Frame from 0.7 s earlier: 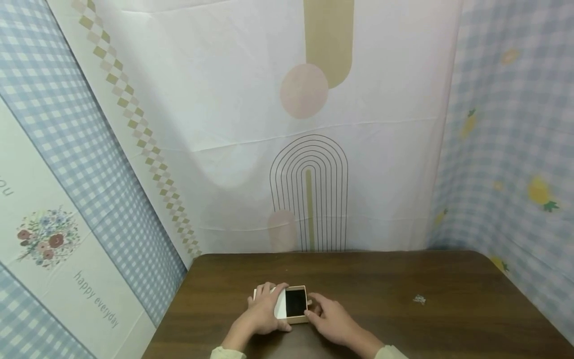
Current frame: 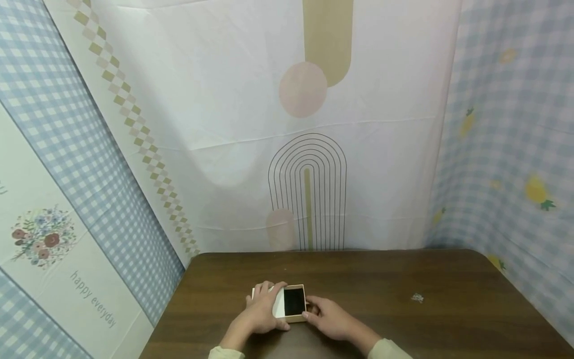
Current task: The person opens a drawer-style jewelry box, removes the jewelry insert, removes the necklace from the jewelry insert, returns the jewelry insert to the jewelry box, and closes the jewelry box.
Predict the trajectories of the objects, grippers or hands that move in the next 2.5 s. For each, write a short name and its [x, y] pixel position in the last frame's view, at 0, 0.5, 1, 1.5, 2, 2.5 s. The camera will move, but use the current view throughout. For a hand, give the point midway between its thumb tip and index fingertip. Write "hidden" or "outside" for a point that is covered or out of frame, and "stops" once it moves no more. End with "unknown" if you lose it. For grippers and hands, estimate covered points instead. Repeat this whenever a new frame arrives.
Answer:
right hand: [306, 305] [305, 305] [304, 305] [299, 305] [294, 305] unknown

